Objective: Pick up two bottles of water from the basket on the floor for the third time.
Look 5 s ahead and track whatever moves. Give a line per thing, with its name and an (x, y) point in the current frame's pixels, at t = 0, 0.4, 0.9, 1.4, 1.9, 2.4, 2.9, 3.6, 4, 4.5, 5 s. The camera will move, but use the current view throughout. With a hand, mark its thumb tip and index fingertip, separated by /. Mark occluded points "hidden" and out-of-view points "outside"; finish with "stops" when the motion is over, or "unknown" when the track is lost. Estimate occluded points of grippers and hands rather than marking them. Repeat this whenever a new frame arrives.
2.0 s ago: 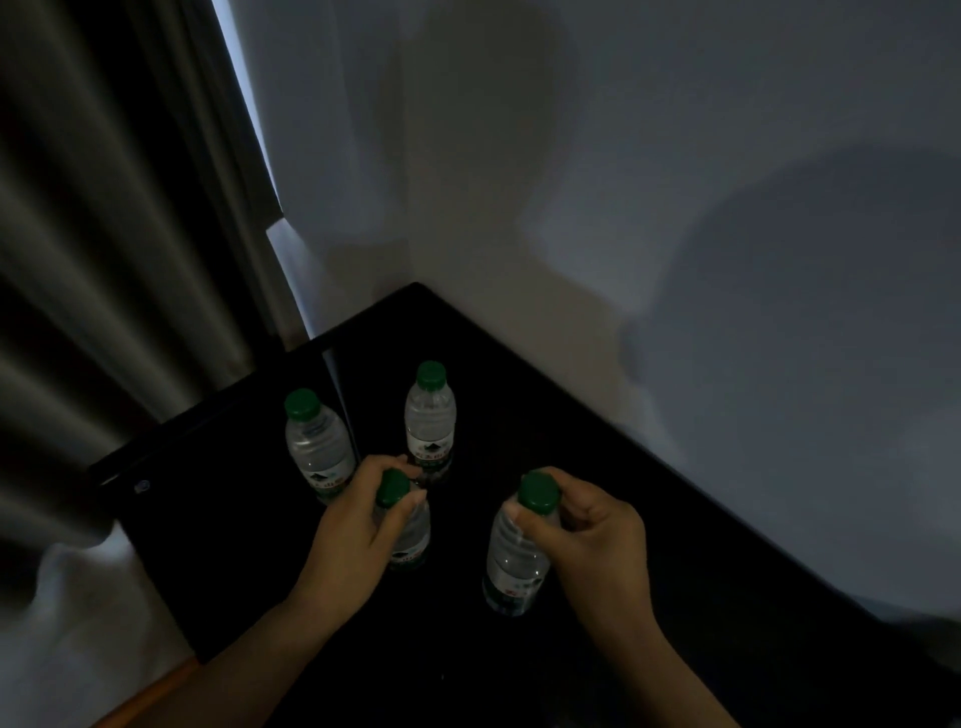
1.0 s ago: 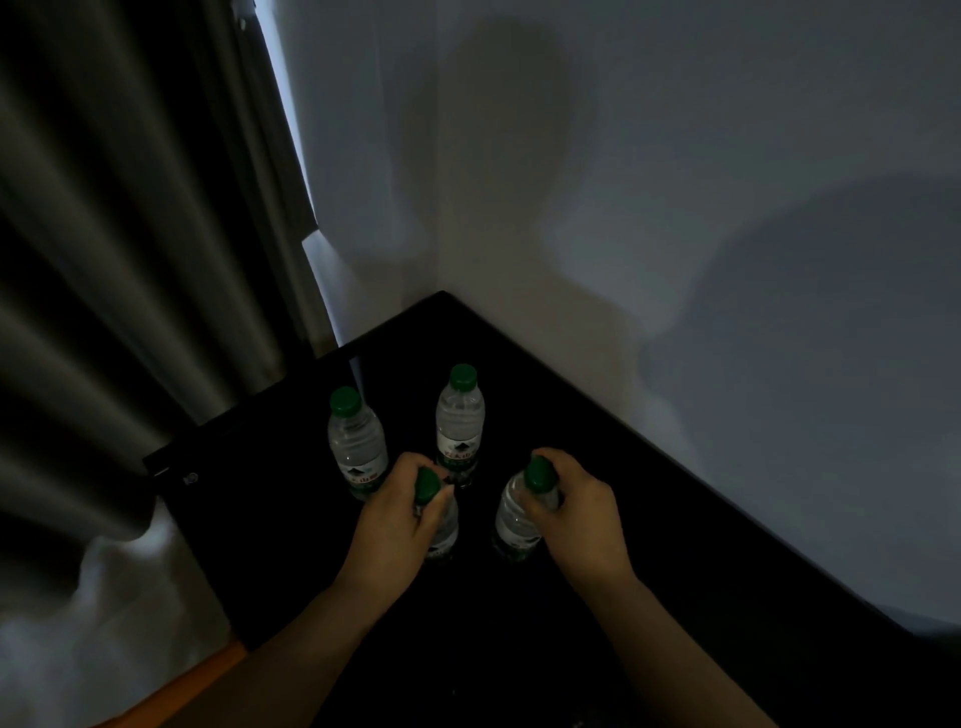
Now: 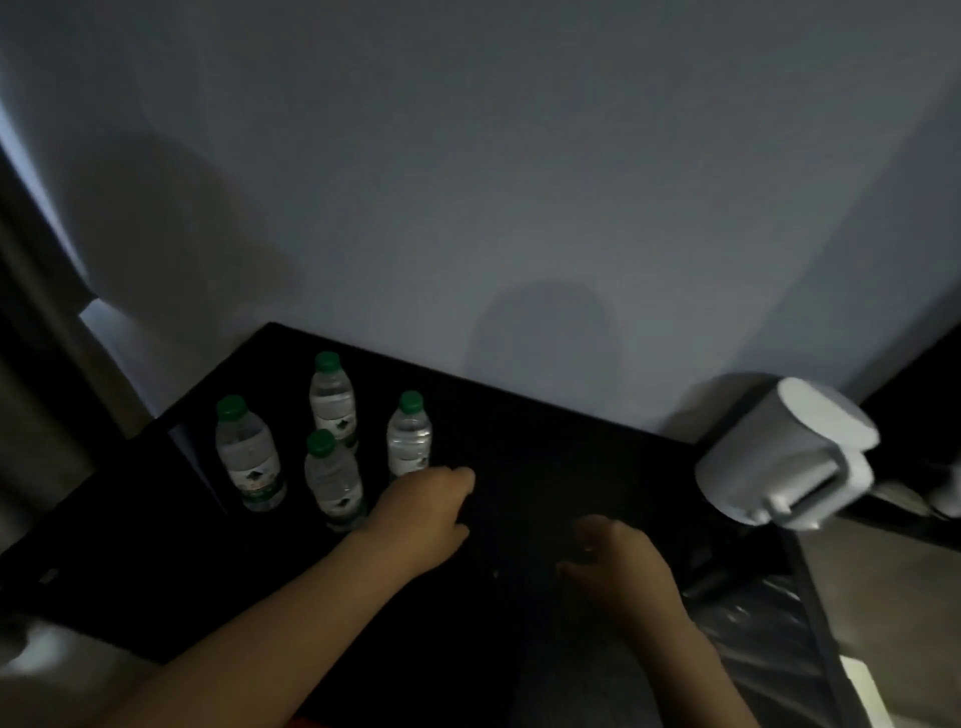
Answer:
left hand: (469, 517)/(469, 491) (738, 641)/(748, 596) outside unknown
right hand: (557, 561)/(567, 533) outside/(876, 698) outside unknown

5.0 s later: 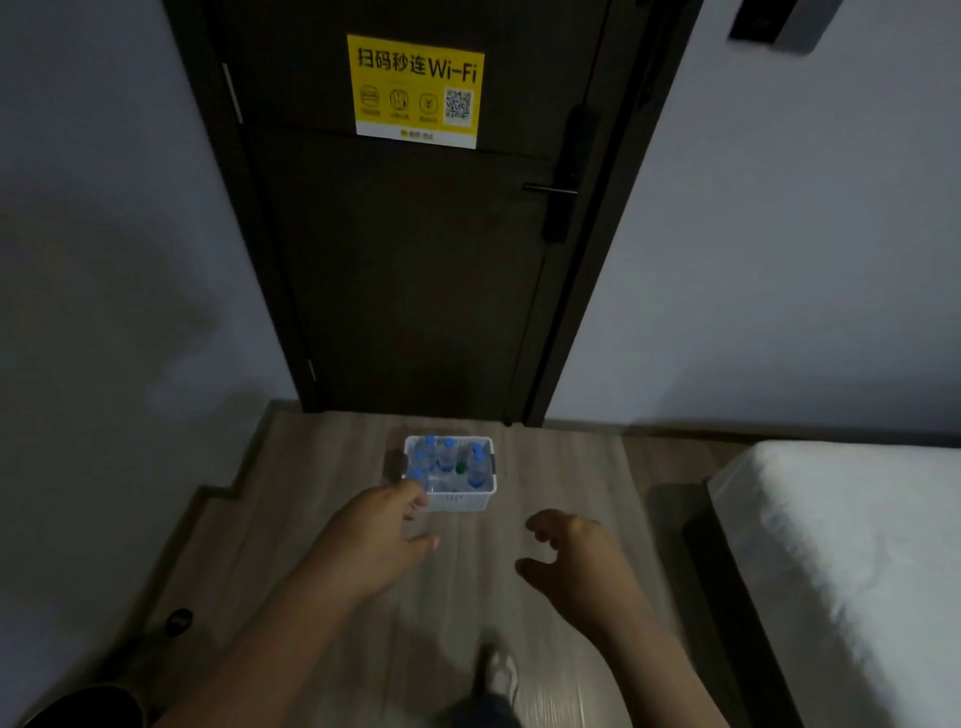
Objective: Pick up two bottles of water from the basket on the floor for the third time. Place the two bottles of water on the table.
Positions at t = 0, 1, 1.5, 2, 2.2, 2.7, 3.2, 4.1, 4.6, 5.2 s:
blue-capped water bottle: (416, 474) (416, 474) (416, 474) (416, 474) (416, 474) (420, 478) (424, 469) (430, 293) (386, 75) outside
green-capped water bottle: (458, 477) (458, 477) (458, 477) (458, 477) (458, 477) (455, 478) (461, 462) (478, 280) (482, 55) outside
left hand: (440, 537)/(434, 506) (443, 396)/(433, 392) (426, 449)/(420, 444) (423, 474)/(418, 463) (425, 476)/(417, 464) (419, 479)/(414, 472) (427, 469)/(421, 461) (432, 274)/(425, 270) outside outside
right hand: (511, 560)/(518, 515) (501, 398)/(501, 384) (469, 449)/(470, 436) (455, 474)/(460, 457) (457, 476)/(460, 461) (457, 474)/(458, 466) (462, 456)/(465, 448) (480, 258)/(482, 253) outside outside

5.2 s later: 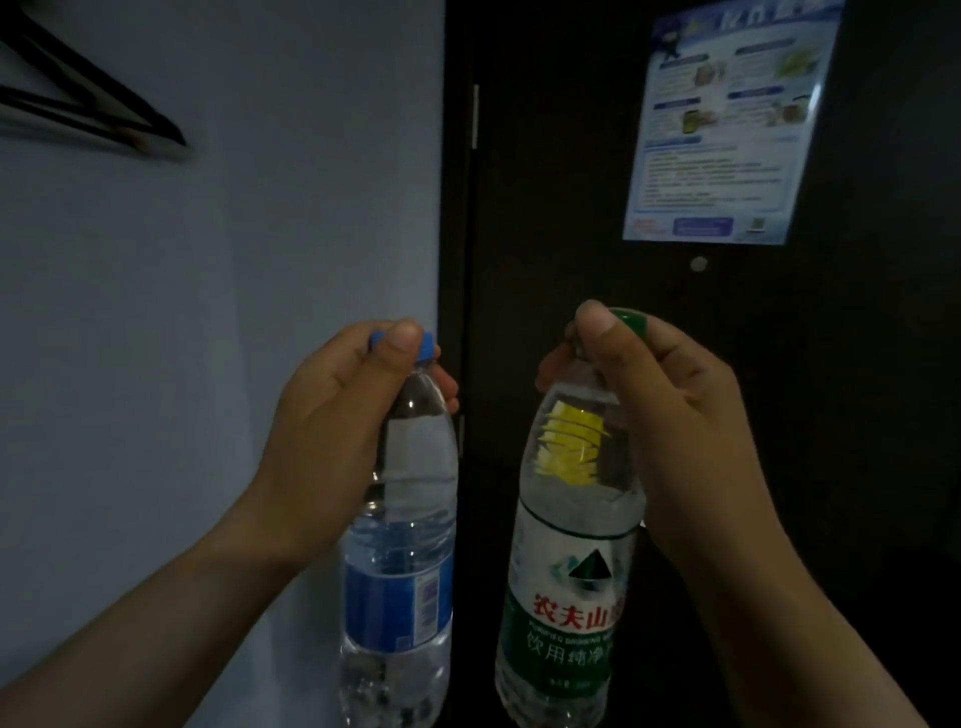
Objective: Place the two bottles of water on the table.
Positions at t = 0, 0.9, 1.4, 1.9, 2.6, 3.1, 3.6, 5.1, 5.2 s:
green-capped water bottle: (574, 533) outside hidden hidden hidden hidden hidden hidden hidden
right hand: (599, 315)/(555, 352) outside unknown

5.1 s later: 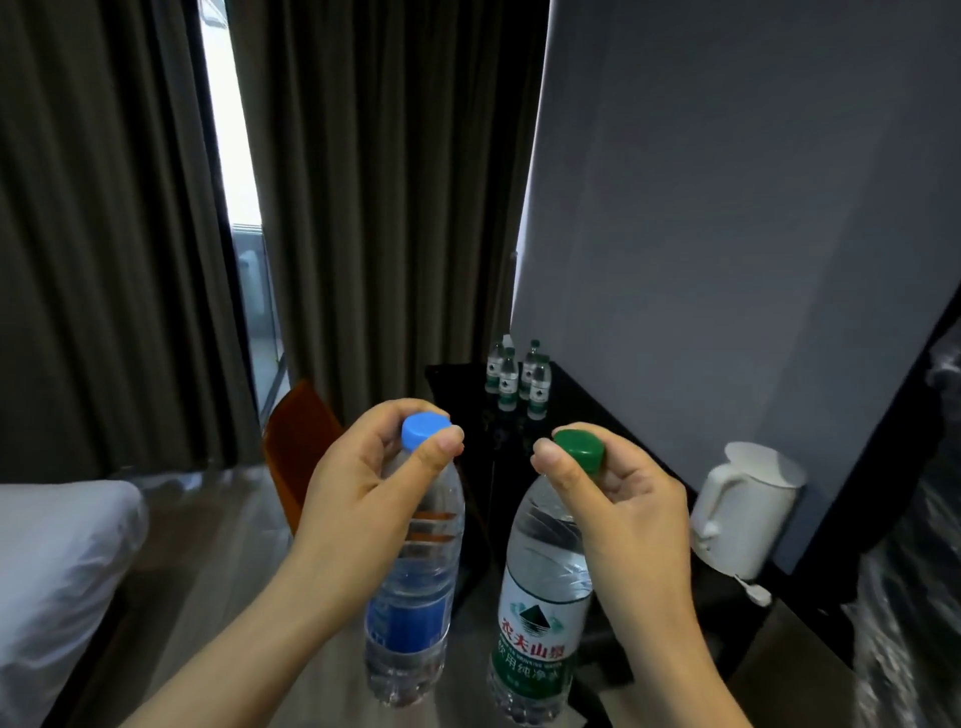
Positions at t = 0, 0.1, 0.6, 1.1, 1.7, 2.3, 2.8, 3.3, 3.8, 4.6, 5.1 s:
blue-capped water bottle: (414, 567) (425, 496) (420, 395) (405, 356) (446, 353) (468, 360) (477, 357) (474, 355) (473, 357) (471, 357) (468, 341)
green-capped water bottle: (547, 582) (533, 504) (492, 405) (452, 369) (487, 369) (502, 375) (499, 375) (493, 371) stops
left hand: (453, 435)/(460, 425) (452, 398)/(458, 392) (439, 357)/(440, 352) (429, 350)/(428, 339) (459, 358)/(458, 349) (479, 362)/(478, 360) (487, 356)/(486, 355) (484, 360)/(483, 356) (482, 362)/(482, 358) stops
right hand: (542, 448)/(543, 440) (531, 413)/(536, 402) (492, 367)/(501, 363) (461, 353)/(470, 350) (489, 363)/(494, 357) (503, 372)/(509, 367) (502, 374)/(507, 368) (496, 366)/(502, 366) (493, 370)/(497, 364) (494, 390)/(506, 389) (489, 390)/(502, 388)

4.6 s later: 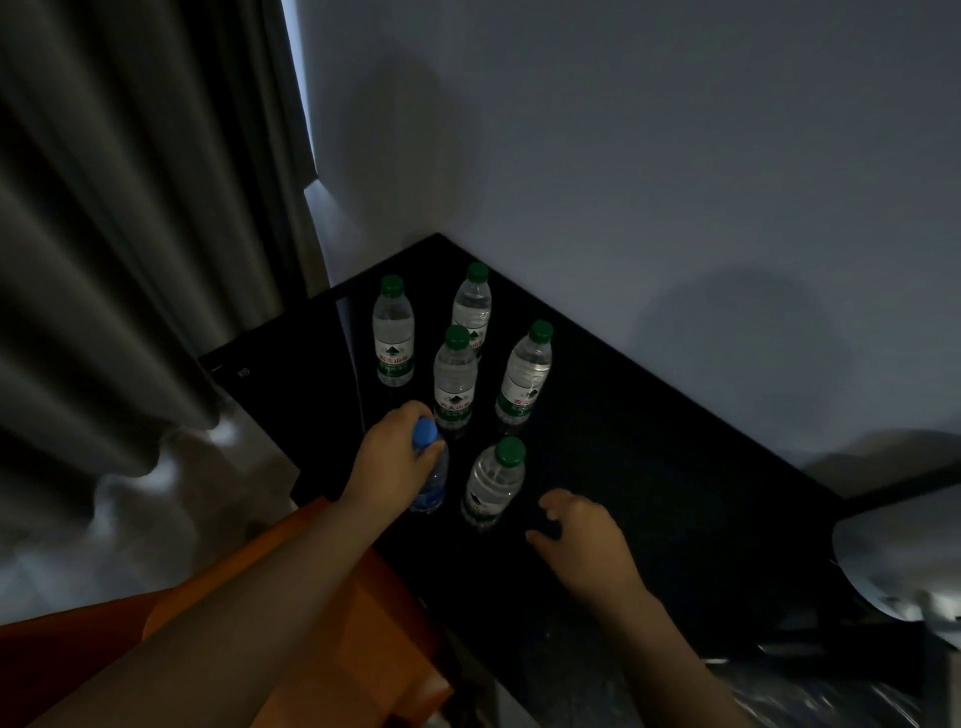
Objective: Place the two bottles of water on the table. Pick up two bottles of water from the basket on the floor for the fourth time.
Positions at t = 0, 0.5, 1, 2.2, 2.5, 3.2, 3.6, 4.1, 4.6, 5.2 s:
left hand: (440, 438)/(430, 423) (460, 494)/(463, 451) (513, 585)/(522, 551) unknown
right hand: (527, 528)/(537, 490) (522, 543)/(531, 501) (604, 641)/(614, 609) unknown

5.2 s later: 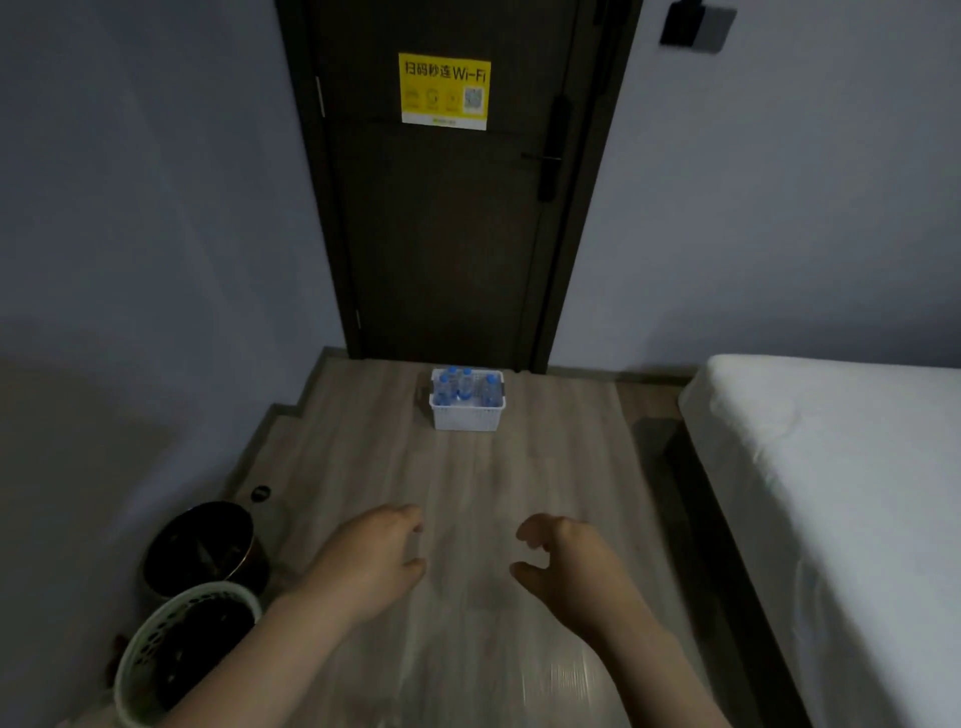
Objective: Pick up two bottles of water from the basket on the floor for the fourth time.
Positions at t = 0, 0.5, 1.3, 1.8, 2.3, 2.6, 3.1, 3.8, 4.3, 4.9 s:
blue-capped water bottle: (443, 393) (443, 393) (443, 393) (443, 393) (443, 393) (443, 393) (443, 393) (444, 392) (448, 382) (453, 341)
blue-capped water bottle: (491, 395) (491, 395) (491, 395) (491, 395) (491, 395) (491, 395) (491, 395) (492, 394) (489, 383) (490, 342)
left hand: (431, 553)/(424, 526) (441, 372)/(437, 362) (474, 272)/(471, 269) (462, 261)/(458, 261) (459, 309)/(455, 308) (450, 348)/(447, 344) (451, 385)/(443, 374) (452, 382)/(448, 378) (456, 372)/(454, 368) (463, 325)/(457, 327)
right hand: (510, 563)/(512, 529) (493, 395)/(496, 380) (519, 280)/(520, 277) (503, 268)/(506, 266) (496, 311)/(498, 310) (491, 345)/(493, 342) (484, 381)/(486, 372) (486, 382)/(488, 378) (483, 370)/(486, 368) (486, 326)/(488, 323)

